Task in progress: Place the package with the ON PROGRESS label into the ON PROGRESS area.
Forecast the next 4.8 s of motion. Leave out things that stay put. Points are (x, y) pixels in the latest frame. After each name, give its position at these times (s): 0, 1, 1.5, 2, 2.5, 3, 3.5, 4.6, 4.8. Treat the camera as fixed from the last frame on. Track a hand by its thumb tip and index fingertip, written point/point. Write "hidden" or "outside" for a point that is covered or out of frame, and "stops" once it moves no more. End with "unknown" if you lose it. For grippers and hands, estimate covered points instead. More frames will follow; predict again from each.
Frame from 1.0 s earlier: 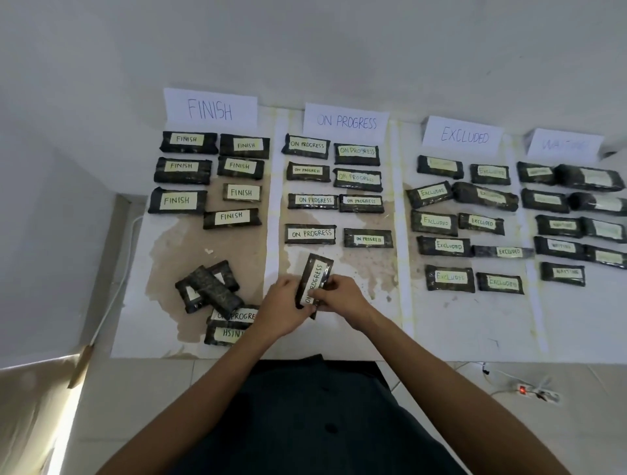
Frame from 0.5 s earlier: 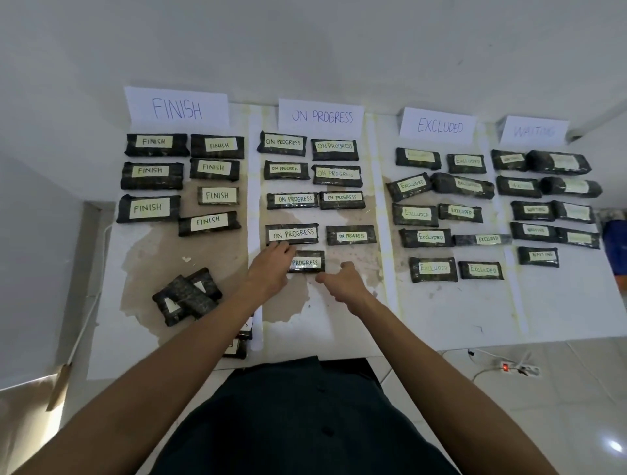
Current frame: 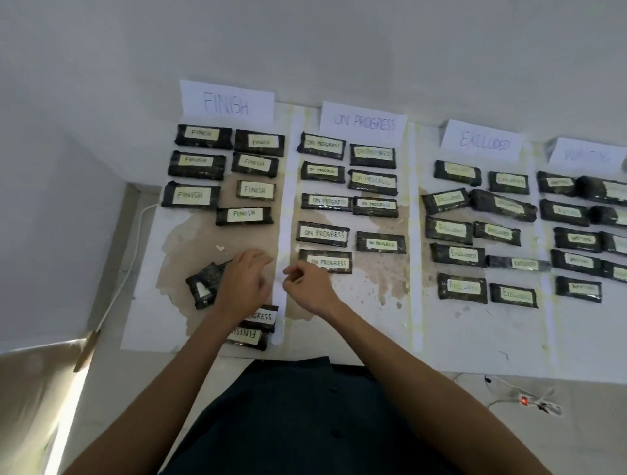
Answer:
slim black package labeled FINISH: (216, 278) (220, 288) (234, 273) (228, 268) (207, 248) (197, 224) (179, 238) stops
wide black package labeled FINISH: (209, 287) (209, 287) (209, 287) (209, 287) (209, 287) (209, 287) (209, 280) (249, 248) (249, 250)
left hand: (261, 281)/(268, 259) (204, 295)/(212, 269) (202, 268)/(207, 249) (221, 255)/(221, 231) (206, 255)/(198, 221) (204, 242)/(188, 209) (178, 243)/(195, 228) (219, 312)/(222, 285) (229, 326)/(228, 295)
right hand: (287, 282)/(284, 275) (234, 302)/(240, 284) (256, 278)/(253, 268) (238, 267)/(240, 262) (207, 256)/(208, 249) (200, 228)/(202, 244) (221, 278)/(215, 254) (251, 289)/(246, 261) (261, 322)/(254, 292)

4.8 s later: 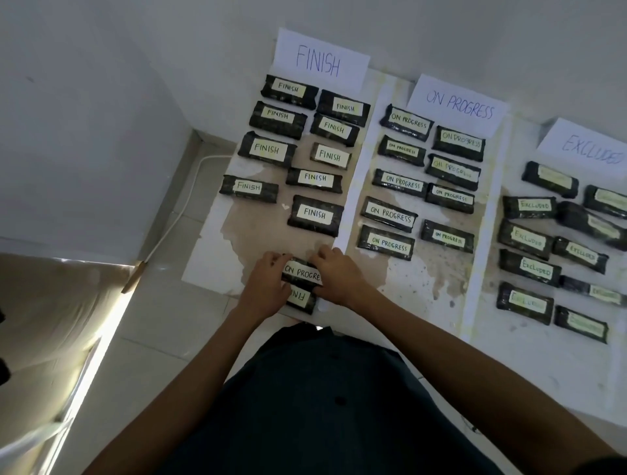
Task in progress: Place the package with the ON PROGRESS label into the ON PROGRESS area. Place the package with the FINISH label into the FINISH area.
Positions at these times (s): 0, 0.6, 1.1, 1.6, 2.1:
black package labeled ON PROGRESS: (304, 273) (373, 270) (444, 274) stops
black package labeled FINISH: (296, 297) (296, 297) (296, 297) (293, 293) (294, 266)
left hand: (285, 284)/(289, 254) (346, 281)/(348, 252) (402, 298)/(405, 274) (313, 294)/(269, 296) (289, 282)/(296, 248)
right hand: (314, 288)/(313, 257) (381, 290)/(387, 260) (452, 290)/(457, 264) (380, 295)/(373, 271) (356, 274)/(348, 250)

